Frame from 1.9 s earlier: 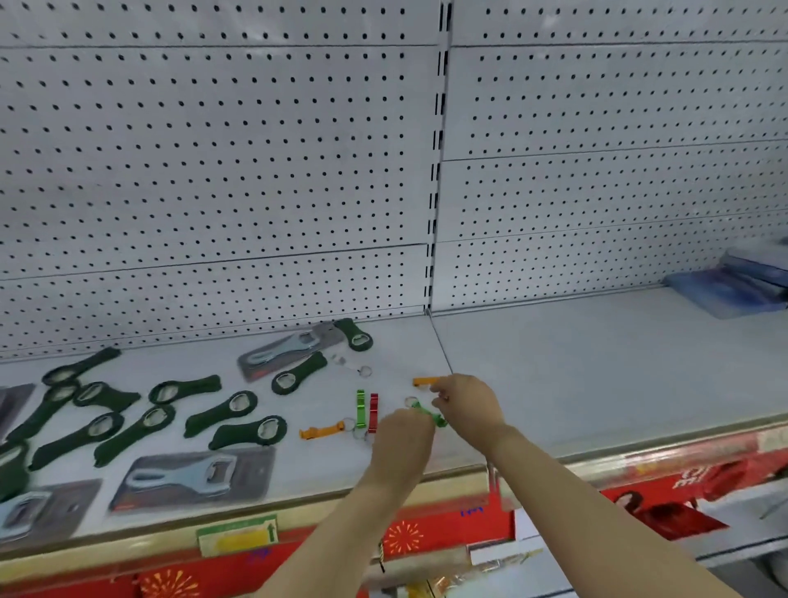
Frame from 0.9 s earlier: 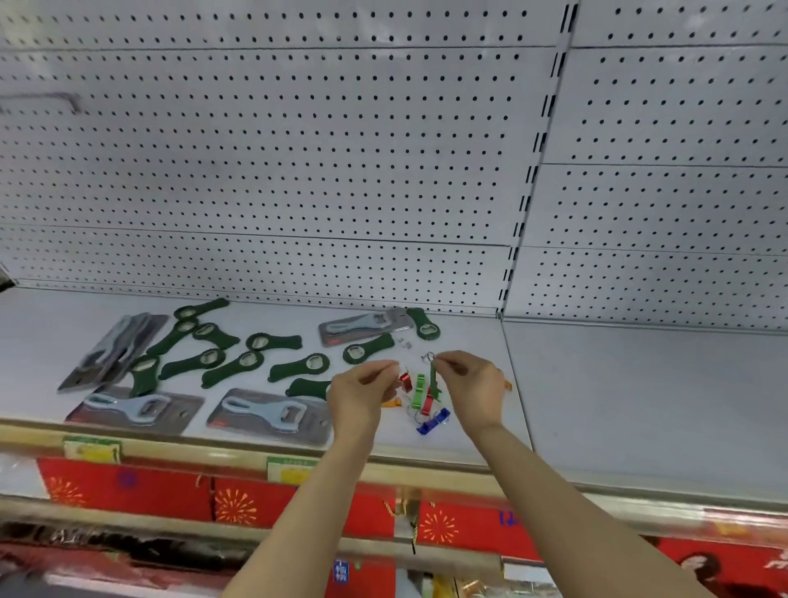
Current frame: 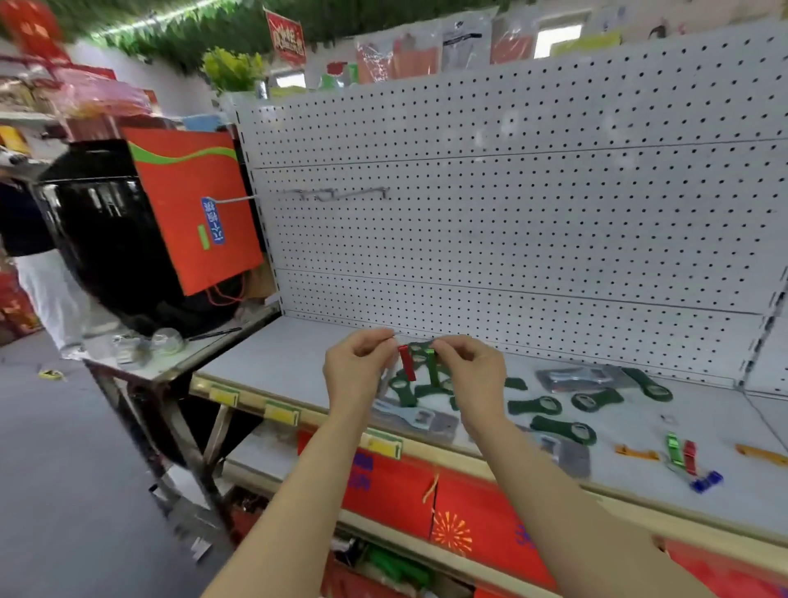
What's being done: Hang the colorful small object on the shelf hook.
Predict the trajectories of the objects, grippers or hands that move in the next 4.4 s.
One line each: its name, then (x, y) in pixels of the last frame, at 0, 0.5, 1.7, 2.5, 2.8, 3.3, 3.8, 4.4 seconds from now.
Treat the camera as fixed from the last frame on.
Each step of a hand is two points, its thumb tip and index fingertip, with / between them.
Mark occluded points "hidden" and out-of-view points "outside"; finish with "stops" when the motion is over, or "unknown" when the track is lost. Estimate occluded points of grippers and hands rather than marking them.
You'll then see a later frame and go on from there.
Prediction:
red keychain bottle opener: (406, 363) (305, 296) (228, 223) hidden hidden (253, 220) stops
green keychain bottle opener: (432, 366) (322, 290) (217, 233) (198, 215) (203, 216) (228, 221) stops
left hand: (394, 341)/(391, 333) (291, 276)/(290, 268) (213, 204)/(213, 199) (220, 208)/(234, 192) (218, 214)/(232, 195) (226, 212)/(242, 192) (225, 225)/(234, 214) (307, 294)/(319, 281)
right hand: (438, 343)/(433, 344) (323, 268)/(321, 269) (218, 212)/(217, 213) (206, 194)/(202, 195) (215, 196)/(206, 195) (239, 198)/(230, 198) (249, 215)/(253, 214) (342, 294)/(354, 284)

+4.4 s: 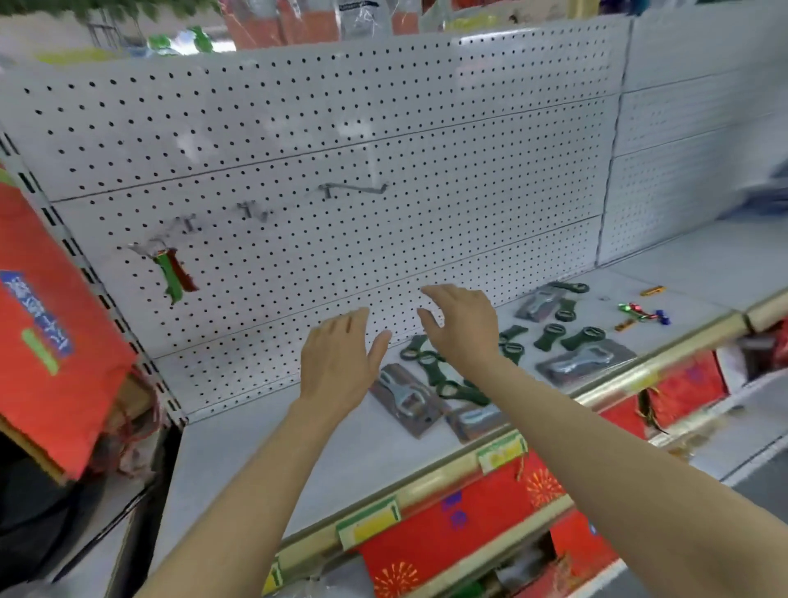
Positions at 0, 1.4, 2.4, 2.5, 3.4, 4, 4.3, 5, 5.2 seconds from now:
orange keychain bottle opener: (624, 325) hidden (656, 289) (655, 289) (654, 280) (674, 274) (704, 277) (634, 319) (578, 323)
orange keychain bottle opener: (653, 291) (653, 291) (640, 297) (640, 294) (636, 295) (638, 298) (639, 300) (559, 330) (514, 330)
left hand: (383, 331)/(361, 314) (634, 314)/(625, 316) (617, 293)/(621, 297) (616, 293)/(620, 296) (615, 283)/(615, 288) (615, 285)/(621, 282) (621, 293)/(627, 288) (519, 314)/(532, 310) (468, 312)/(478, 305)
right hand: (424, 309)/(428, 291) (694, 314)/(688, 302) (645, 291)/(644, 291) (648, 290)/(648, 290) (644, 294)/(634, 291) (639, 288)/(642, 287) (648, 287)/(651, 285) (559, 307)/(567, 304) (509, 301)/(517, 296)

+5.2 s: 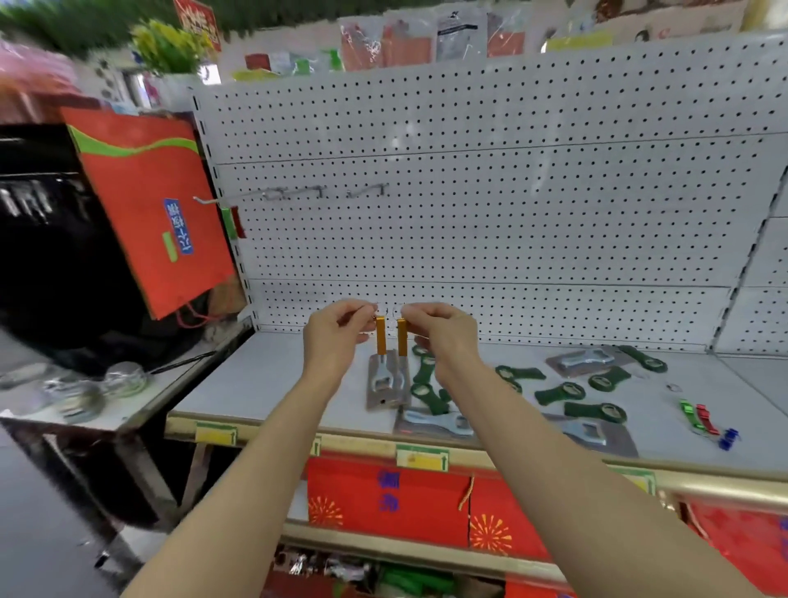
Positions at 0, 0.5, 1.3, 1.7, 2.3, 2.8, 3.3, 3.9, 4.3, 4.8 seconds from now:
orange keychain bottle opener: (380, 335) (291, 286) (202, 224) (211, 224) hidden hidden hidden hidden hidden hidden
orange keychain bottle opener: (401, 338) (310, 292) (219, 249) (214, 236) (203, 223) (224, 228) (227, 227) (227, 227) (227, 227) hidden
left hand: (367, 308)/(374, 305) (273, 260)/(281, 260) (186, 198)/(194, 199) (203, 200)/(203, 201) (198, 220)/(213, 193) (203, 215)/(220, 191) (204, 224)/(213, 200) (296, 303)/(294, 284) (447, 338)/(446, 315) (632, 397)/(630, 382)
right hand: (399, 311)/(406, 310) (304, 263)/(309, 262) (205, 222)/(209, 221) (200, 207)/(204, 206) (189, 193)/(193, 195) (216, 200)/(216, 203) (232, 205)/(233, 208) (339, 291)/(354, 274) (479, 355)/(496, 333) (684, 434)/(699, 413)

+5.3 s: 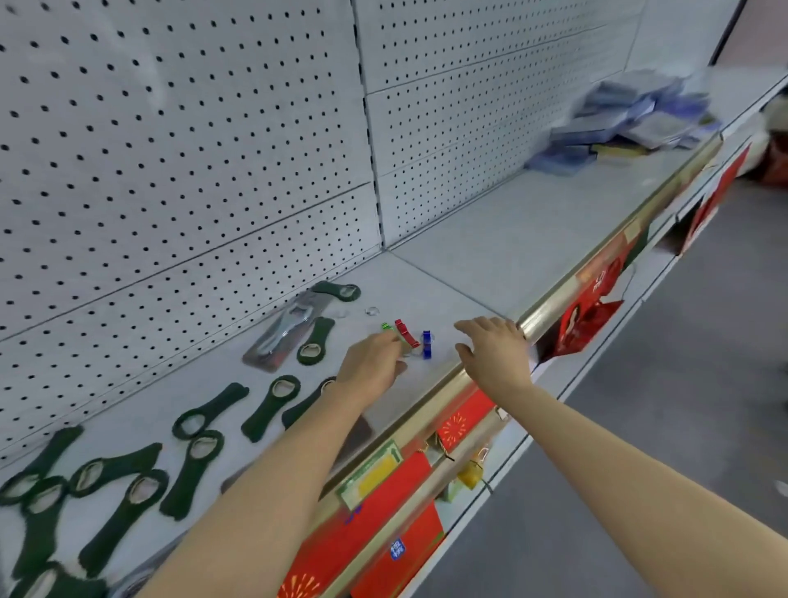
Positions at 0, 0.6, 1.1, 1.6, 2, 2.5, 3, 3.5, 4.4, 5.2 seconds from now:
green keychain bottle opener: (387, 327) (387, 327) (394, 324) (391, 344) (387, 362) (383, 388) (383, 388) (372, 383) (336, 354) outside
blue keychain bottle opener: (426, 344) (426, 344) (421, 345) (402, 346) (397, 336) (402, 330) (414, 343) (408, 343) (369, 350) outside
left hand: (405, 358)/(407, 342) (404, 340)/(397, 347) (391, 340)/(386, 340) (371, 322)/(366, 322) (352, 316)/(352, 320) (351, 346)/(357, 337) (377, 405)/(391, 395) (377, 387)/(379, 383) (305, 337)/(313, 329) outside
right hand: (462, 346)/(460, 326) (439, 330)/(428, 326) (423, 329)/(414, 334) (421, 343)/(421, 336) (414, 329)/(414, 328) (414, 328)/(413, 331) (413, 319)/(414, 321) (412, 323)/(413, 324) (370, 325)/(369, 325) outside

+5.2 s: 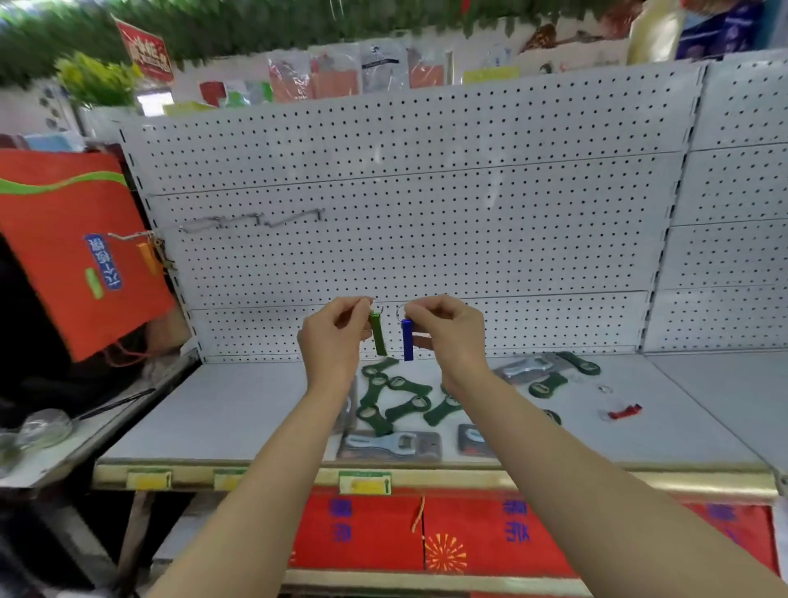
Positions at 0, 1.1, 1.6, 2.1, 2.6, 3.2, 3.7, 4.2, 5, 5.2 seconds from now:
green keychain bottle opener: (377, 334) (150, 278) (116, 262) (139, 259) (136, 259) (132, 258) (132, 258) hidden hidden hidden
blue keychain bottle opener: (408, 339) (181, 282) (126, 271) (124, 266) (124, 259) (149, 261) stops
left hand: (362, 301)/(370, 299) (132, 248)/(141, 246) (106, 233)/(113, 236) (129, 235)/(138, 238) (113, 252)/(133, 227) (119, 248)/(138, 226) (132, 280)/(134, 269) (253, 331)/(257, 316) (537, 387)/(531, 376) (565, 381)/(556, 375)
right hand: (407, 309)/(411, 310) (168, 250)/(169, 250) (116, 241)/(114, 241) (112, 235)/(110, 236) (112, 230)/(111, 230) (140, 234)/(140, 234) (179, 268)/(192, 259) (305, 311)/(322, 294) (617, 410)/(629, 390) (638, 412)/(647, 391)

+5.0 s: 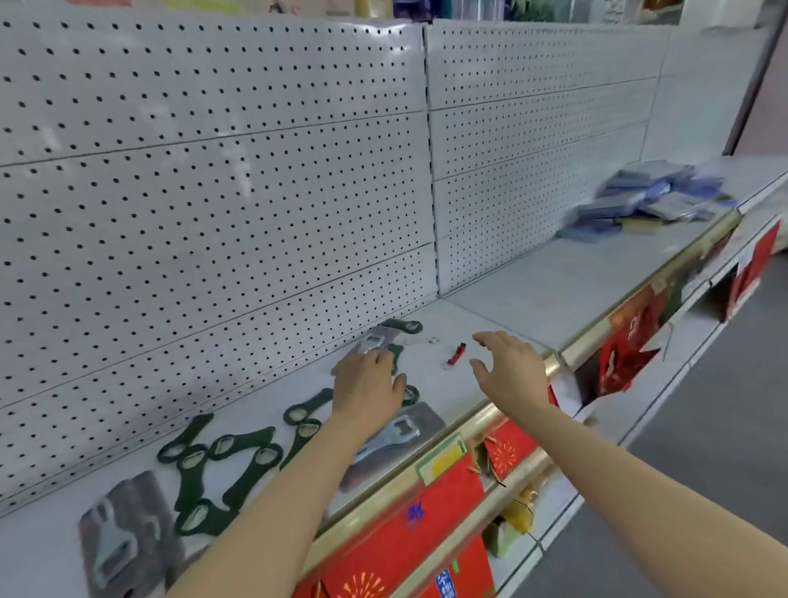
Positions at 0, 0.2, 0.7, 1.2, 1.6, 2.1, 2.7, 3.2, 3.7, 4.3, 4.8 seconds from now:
red keychain bottle opener: (457, 354) (457, 354) (457, 354) (456, 350) (456, 346) (455, 341) (399, 380) (162, 447) outside hidden hidden
silver keychain bottle opener: (421, 342) (421, 342) hidden hidden hidden (428, 339) (374, 381) (131, 462) outside hidden outside
left hand: (402, 370)/(389, 360) (416, 349)/(404, 346) (429, 336)/(433, 335) (422, 342)/(427, 343) (428, 324)/(427, 325) (419, 318)/(422, 318) (353, 353)/(360, 349) (102, 410)/(119, 401) outside unknown
right hand: (475, 359)/(476, 335) (481, 350)/(479, 329) (473, 371)/(459, 356) (480, 372)/(473, 371) (451, 344)/(446, 348) (452, 330)/(445, 332) (392, 346)/(387, 352) (163, 392)/(151, 401) outside unknown

